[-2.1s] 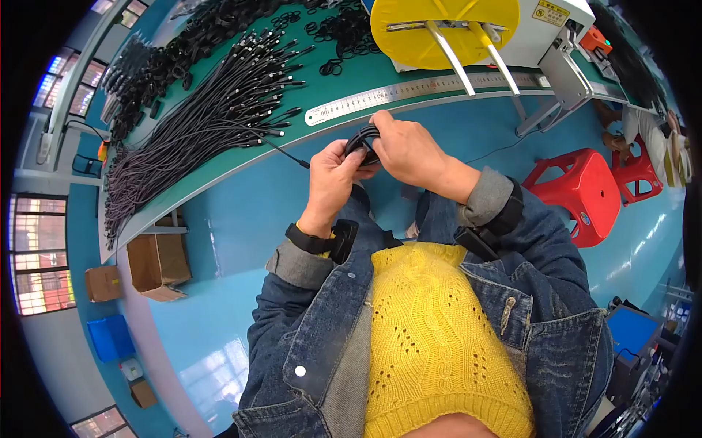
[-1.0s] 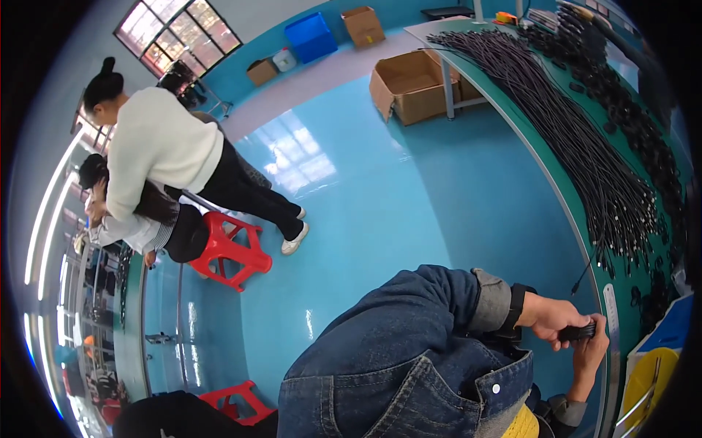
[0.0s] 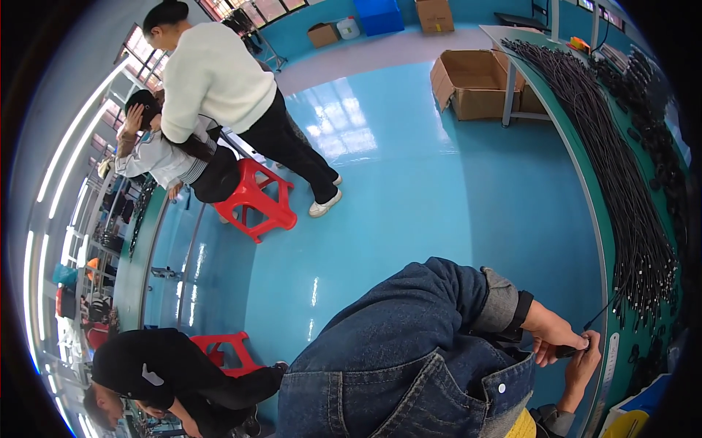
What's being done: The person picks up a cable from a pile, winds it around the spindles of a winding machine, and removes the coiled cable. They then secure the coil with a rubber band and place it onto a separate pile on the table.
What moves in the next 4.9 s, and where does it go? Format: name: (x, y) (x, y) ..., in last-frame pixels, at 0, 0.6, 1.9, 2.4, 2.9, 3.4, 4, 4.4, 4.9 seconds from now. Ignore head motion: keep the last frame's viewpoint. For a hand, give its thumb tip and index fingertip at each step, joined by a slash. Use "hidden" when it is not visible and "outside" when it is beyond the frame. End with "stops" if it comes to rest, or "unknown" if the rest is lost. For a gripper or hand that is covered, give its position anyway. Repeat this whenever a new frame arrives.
black cable: (570, 348) (567, 351) (548, 346) (554, 341) (560, 344) (556, 357) (661, 189) stops
black cable: hidden hidden hidden hidden hidden hidden hidden (632, 232) (604, 399)
left hand: (574, 350)/(551, 361) (572, 355)/(554, 365) (577, 377)/(563, 380) (574, 377)/(566, 376) (564, 380)/(561, 373) (556, 371)/(559, 363) (664, 237)/(668, 234) (627, 228)/(634, 233) (613, 383)/(618, 394)
right hand: (586, 340)/(585, 336) (580, 347)/(581, 341) (569, 370)/(581, 367) (572, 365)/(584, 368) (573, 363)/(585, 362) (579, 352)/(581, 365) (553, 396)/(556, 395) (558, 398)/(562, 397) outside

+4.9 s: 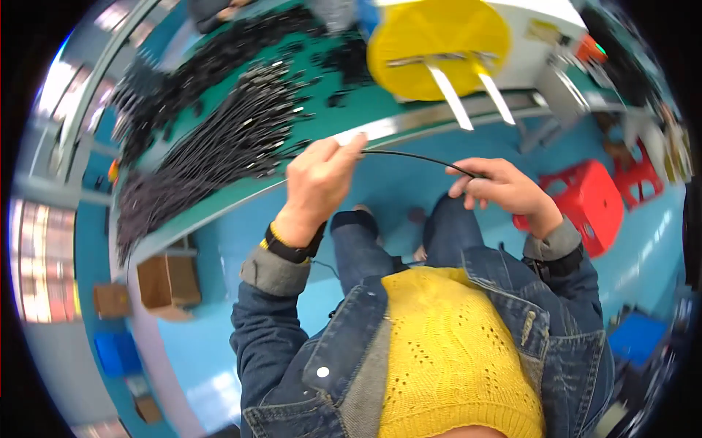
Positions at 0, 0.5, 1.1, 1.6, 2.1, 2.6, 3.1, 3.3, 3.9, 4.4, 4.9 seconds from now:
black cable: (378, 152) (456, 137) (473, 198) (435, 77) (438, 79) (459, 78) (478, 99) (481, 105) (483, 100) (478, 104) (478, 103)
left hand: (354, 155)/(364, 139) (422, 144)/(431, 124) (471, 197)/(480, 181) (433, 82)/(434, 73) (432, 89)/(435, 79) (434, 97)/(440, 80) (449, 125)/(454, 102) (460, 129)/(467, 105) (475, 120)/(480, 102) (467, 124)/(474, 109) (471, 132)/(474, 116)
right hand: (474, 180)/(456, 173) (532, 172)/(537, 154) (515, 131)/(522, 118) (482, 83)/(485, 78) (500, 121)/(499, 119) (495, 192)/(492, 194) (490, 193)/(486, 197) (491, 191)/(488, 195) (491, 133)/(494, 129) (487, 125)/(489, 134) (495, 123)/(494, 128)

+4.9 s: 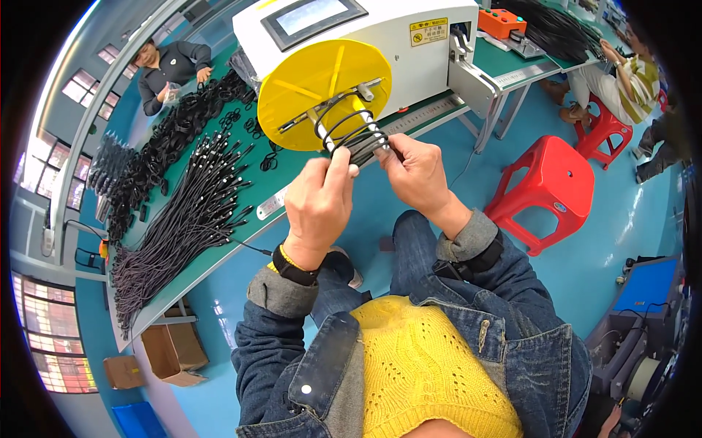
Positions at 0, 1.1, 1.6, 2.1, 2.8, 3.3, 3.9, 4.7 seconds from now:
black cable: (353, 137) (353, 135) (358, 138) (365, 136) (366, 140) (370, 144) (386, 221) (358, 251)
left hand: (351, 167)/(345, 153) (333, 163)/(329, 137) (352, 150)/(320, 119) (354, 142)/(318, 113) (360, 144)/(341, 132) (366, 148)/(350, 151) (386, 232)/(369, 228) unknown
right hand: (379, 147)/(383, 152) (375, 145)/(383, 151) (375, 157)/(385, 157) (370, 159)/(370, 91) (363, 162)/(365, 113) (370, 156)/(381, 132) (389, 225)/(396, 212) (361, 239)/(357, 229)

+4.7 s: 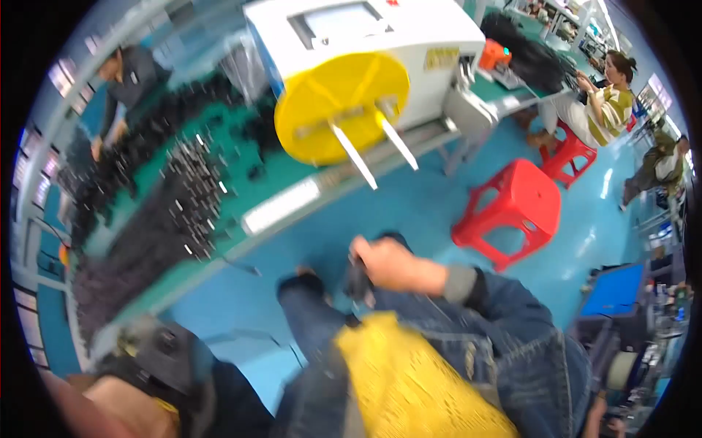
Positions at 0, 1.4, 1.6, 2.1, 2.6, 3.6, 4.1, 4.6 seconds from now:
black cable: (358, 278) (305, 269) (299, 271) (285, 277) (280, 284) (284, 292) (289, 301) (292, 301)
right hand: (360, 267)/(357, 256) (307, 278)/(296, 281) (300, 276)/(289, 278) (284, 263)/(272, 262) (273, 282)/(261, 271) (282, 294)/(273, 293) (286, 293)/(284, 295) (290, 292)/(286, 294)

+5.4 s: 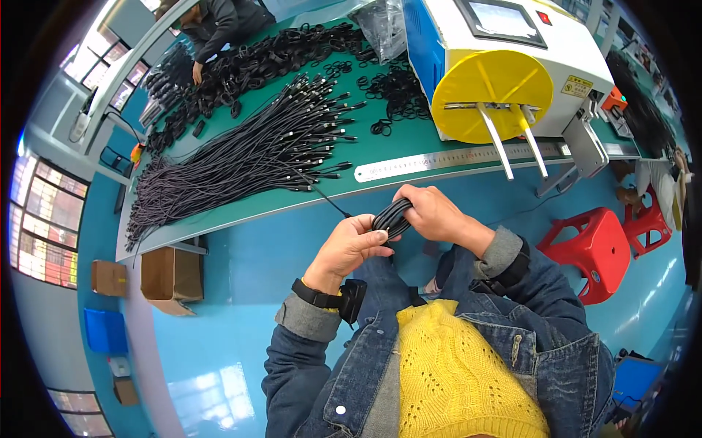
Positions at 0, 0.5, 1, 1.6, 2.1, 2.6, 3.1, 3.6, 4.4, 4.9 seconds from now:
black cable: (392, 219) (380, 227) (388, 224) (362, 229) (328, 194) (346, 176) (369, 175) (373, 208) (388, 233) (397, 227)
black rubber band: hidden hidden hidden hidden hidden hidden (396, 176) (402, 198) (389, 208) hidden
left hand: (385, 231)/(390, 224) (390, 242)/(388, 233) (405, 240)/(400, 235) (388, 247)/(385, 252) (364, 205)/(367, 208) (375, 183)/(379, 187) (387, 178)/(391, 182) (396, 205)/(397, 212) (391, 232)/(405, 219) (400, 222)/(409, 236)
right hand: (407, 208)/(401, 202) (395, 219)/(392, 210) (394, 224)/(390, 211) (375, 226)/(365, 217) (395, 135)/(398, 128) (392, 130)/(395, 128) (399, 176)/(402, 183) (409, 207)/(394, 199) (396, 196)/(392, 194) (390, 220)/(394, 215)

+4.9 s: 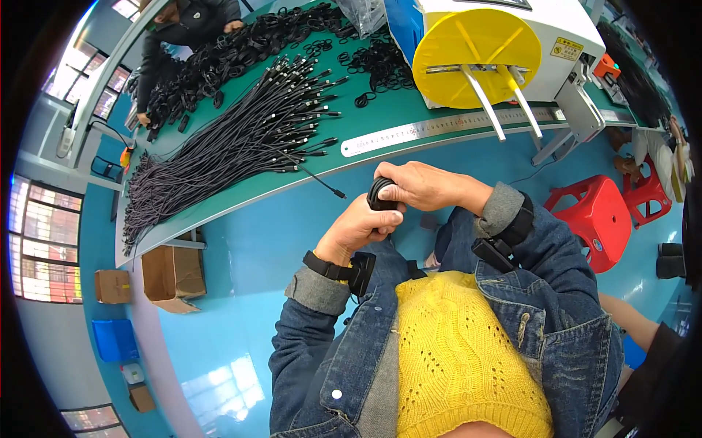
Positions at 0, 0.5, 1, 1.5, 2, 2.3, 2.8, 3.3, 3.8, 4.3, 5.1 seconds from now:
black cable: (382, 196) (391, 207) (394, 205) (392, 206) (394, 205) (394, 199) (362, 213) (209, 110) stops
black cable: hidden hidden hidden hidden hidden hidden hidden hidden (218, 153) (238, 193) (222, 188)
left hand: (390, 194)/(402, 208) (380, 176)/(404, 199) (385, 180)/(407, 209) (394, 204)/(403, 216) (406, 226)/(403, 220) (406, 215)/(398, 204) (370, 221)/(359, 229) (261, 146)/(248, 136) (229, 155)/(225, 152) (223, 151)/(219, 144) (210, 170)/(209, 165)
right hand: (379, 192)/(384, 187) (396, 189)/(396, 178) (397, 194)/(396, 182) (401, 199)/(391, 189) (398, 208)/(391, 192) (384, 203)/(389, 191) (404, 207)/(407, 199) (429, 206)/(431, 199) (430, 211)/(430, 203) (427, 212)/(426, 205) (414, 214)/(413, 209)

